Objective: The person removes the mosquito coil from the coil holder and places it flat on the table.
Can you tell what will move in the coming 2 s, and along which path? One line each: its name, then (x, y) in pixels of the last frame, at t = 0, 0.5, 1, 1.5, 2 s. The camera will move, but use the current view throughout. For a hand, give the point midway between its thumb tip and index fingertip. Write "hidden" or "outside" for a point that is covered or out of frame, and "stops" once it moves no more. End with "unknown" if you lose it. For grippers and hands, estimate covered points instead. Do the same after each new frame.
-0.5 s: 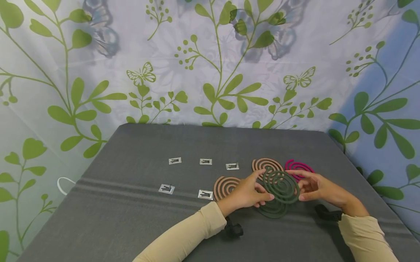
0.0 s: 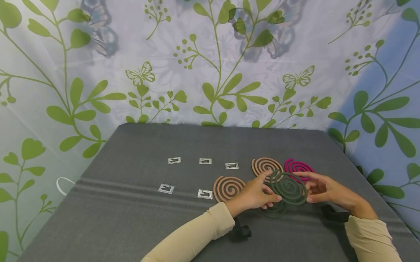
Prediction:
dark green mosquito coil: (289, 188) (297, 190) (301, 194) (305, 197) (306, 199)
left hand: (281, 184) (288, 186) (291, 192) (296, 196) (297, 200)
right hand: (303, 187) (312, 188) (317, 191) (322, 194) (323, 196)

